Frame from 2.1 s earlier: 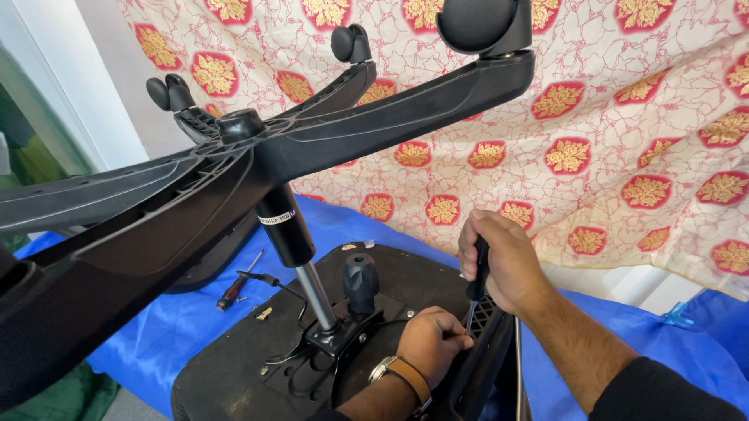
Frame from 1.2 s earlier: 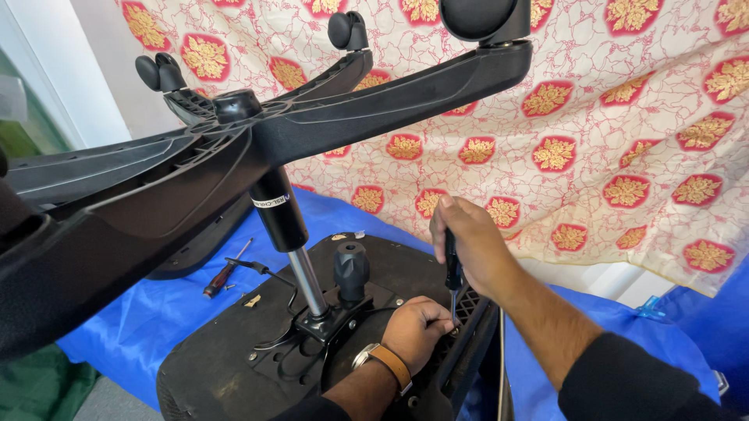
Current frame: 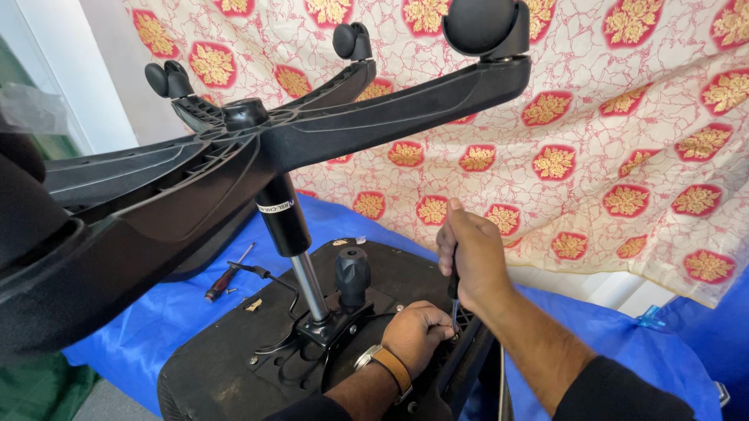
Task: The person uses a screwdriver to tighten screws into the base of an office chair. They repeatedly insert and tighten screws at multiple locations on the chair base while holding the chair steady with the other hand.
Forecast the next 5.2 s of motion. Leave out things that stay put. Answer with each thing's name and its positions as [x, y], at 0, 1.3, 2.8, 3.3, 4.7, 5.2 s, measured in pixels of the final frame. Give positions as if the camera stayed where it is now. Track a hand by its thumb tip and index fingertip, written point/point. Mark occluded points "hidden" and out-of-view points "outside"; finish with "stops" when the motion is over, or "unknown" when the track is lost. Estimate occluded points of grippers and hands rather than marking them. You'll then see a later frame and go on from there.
left hand: [453, 333]/[453, 332] [450, 330]/[453, 330] [466, 346]/[439, 314] [467, 391]/[424, 339] stops
right hand: [457, 204]/[454, 241] [467, 215]/[453, 232] [453, 233]/[445, 236] [460, 219]/[458, 250] [460, 214]/[447, 235] [445, 211]/[442, 246]

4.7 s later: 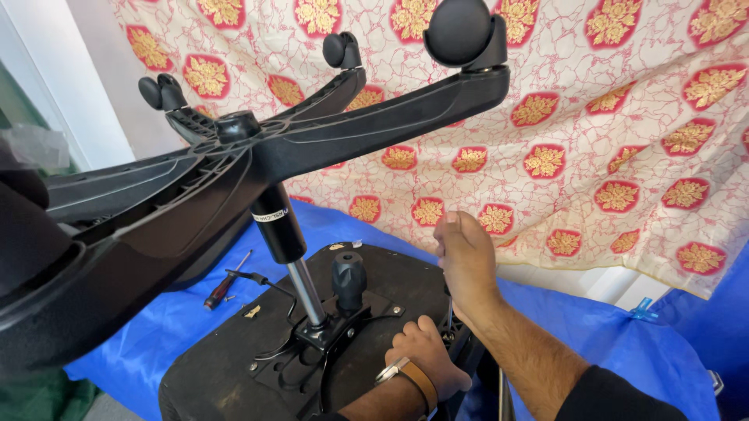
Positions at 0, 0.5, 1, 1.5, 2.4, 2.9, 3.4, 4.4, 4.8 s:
black-handled screwdriver: [448, 288] [448, 281] [453, 284] [454, 293] [456, 284] [448, 291] [457, 283] [453, 306] [457, 289]
right hand: [452, 216]/[440, 237] [437, 214]/[435, 249] [452, 200]/[450, 235] [457, 220]/[449, 235] [460, 208]/[459, 240] [445, 213]/[437, 243] [443, 206]/[466, 237] [445, 223]/[436, 236] [451, 207]/[464, 248]

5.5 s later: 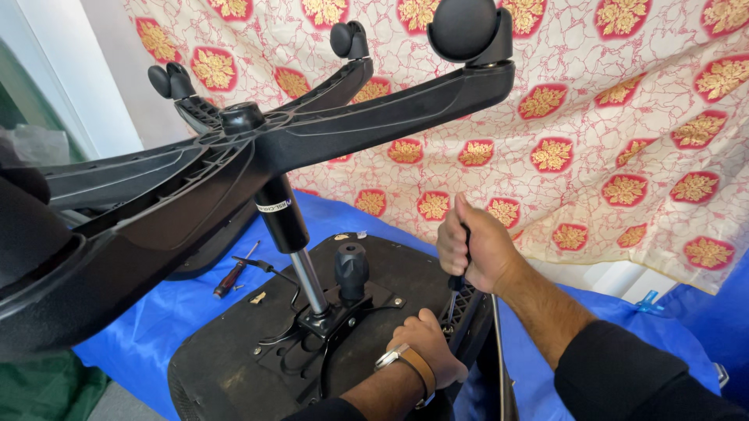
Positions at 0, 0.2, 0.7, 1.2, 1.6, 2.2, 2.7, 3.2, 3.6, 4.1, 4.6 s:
black-handled screwdriver: [456, 278] [458, 272] [452, 277] [449, 293] [446, 276] [449, 275] [449, 276] [446, 274] [443, 277] [443, 268] [442, 276]
right hand: [460, 193]/[466, 235] [463, 200]/[454, 225] [452, 204]/[454, 238] [441, 213]/[433, 225] [437, 193]/[447, 232] [446, 210]/[451, 231] [452, 214]/[441, 219] [439, 197]/[442, 233] [444, 211]/[436, 229] [438, 205]/[428, 221] [427, 204]/[448, 237]

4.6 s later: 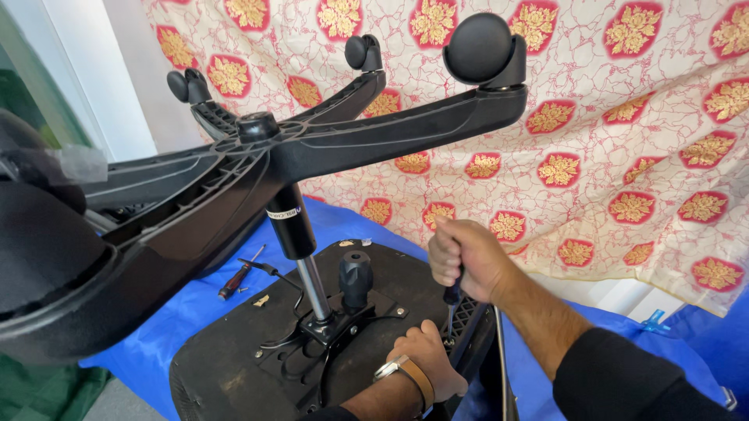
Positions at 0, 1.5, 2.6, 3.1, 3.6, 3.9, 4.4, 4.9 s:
black-handled screwdriver: [452, 289] [470, 290] [468, 291] [439, 292] [447, 286] [450, 292] [456, 285] hidden
left hand: [463, 391]/[424, 340] [462, 394]/[425, 342] [475, 382]/[427, 341] [472, 376]/[426, 340] [470, 375]/[423, 341] [469, 372]/[425, 338] [464, 369]/[421, 341] [463, 364]/[423, 338]
right hand: [438, 215]/[458, 249] [478, 213]/[483, 247] [467, 212]/[477, 248] [423, 228]/[415, 245] [429, 218]/[442, 244] [448, 226]/[438, 233] [455, 219]/[454, 244] [430, 228]/[420, 234]

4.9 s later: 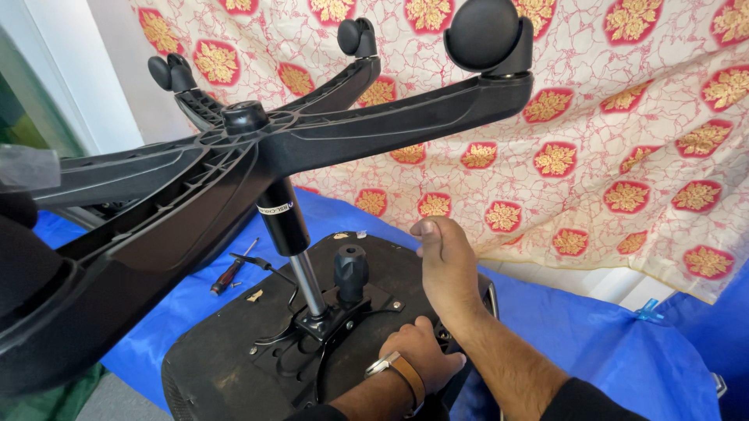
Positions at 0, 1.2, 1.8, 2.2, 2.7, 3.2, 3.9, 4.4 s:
black-handled screwdriver: hidden hidden [448, 277] [445, 283] [448, 284] [442, 300] [463, 273] [474, 340]
left hand: [461, 361]/[420, 335] [460, 361]/[426, 341] [460, 359]/[425, 338] [459, 357]/[423, 339] [460, 357]/[424, 339] [459, 356]/[423, 339] [462, 354]/[422, 338] [423, 362]/[422, 368]
right hand: [428, 225]/[418, 231] [423, 222]/[410, 236] [444, 209]/[444, 243] [442, 223]/[430, 231] [452, 206]/[448, 240] [437, 224]/[424, 231] [474, 210]/[471, 225] [510, 311]/[511, 306]

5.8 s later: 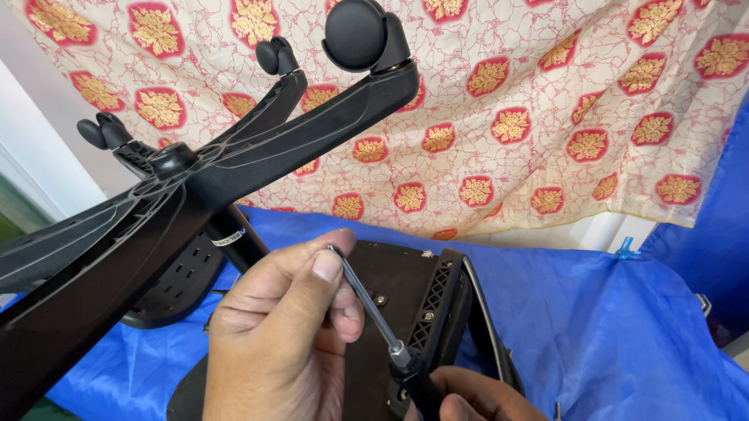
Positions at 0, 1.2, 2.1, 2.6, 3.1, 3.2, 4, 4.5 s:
black-handled screwdriver: [404, 360] [494, 389] [433, 356] [373, 342] [302, 341] [297, 347] [256, 390] [186, 414]
left hand: [326, 259]/[342, 246] [413, 361]/[408, 358] [363, 350]/[363, 353] [312, 337]/[314, 341] [264, 329]/[265, 335] [260, 330]/[261, 332] [245, 355]/[251, 356] [191, 373]/[199, 371]

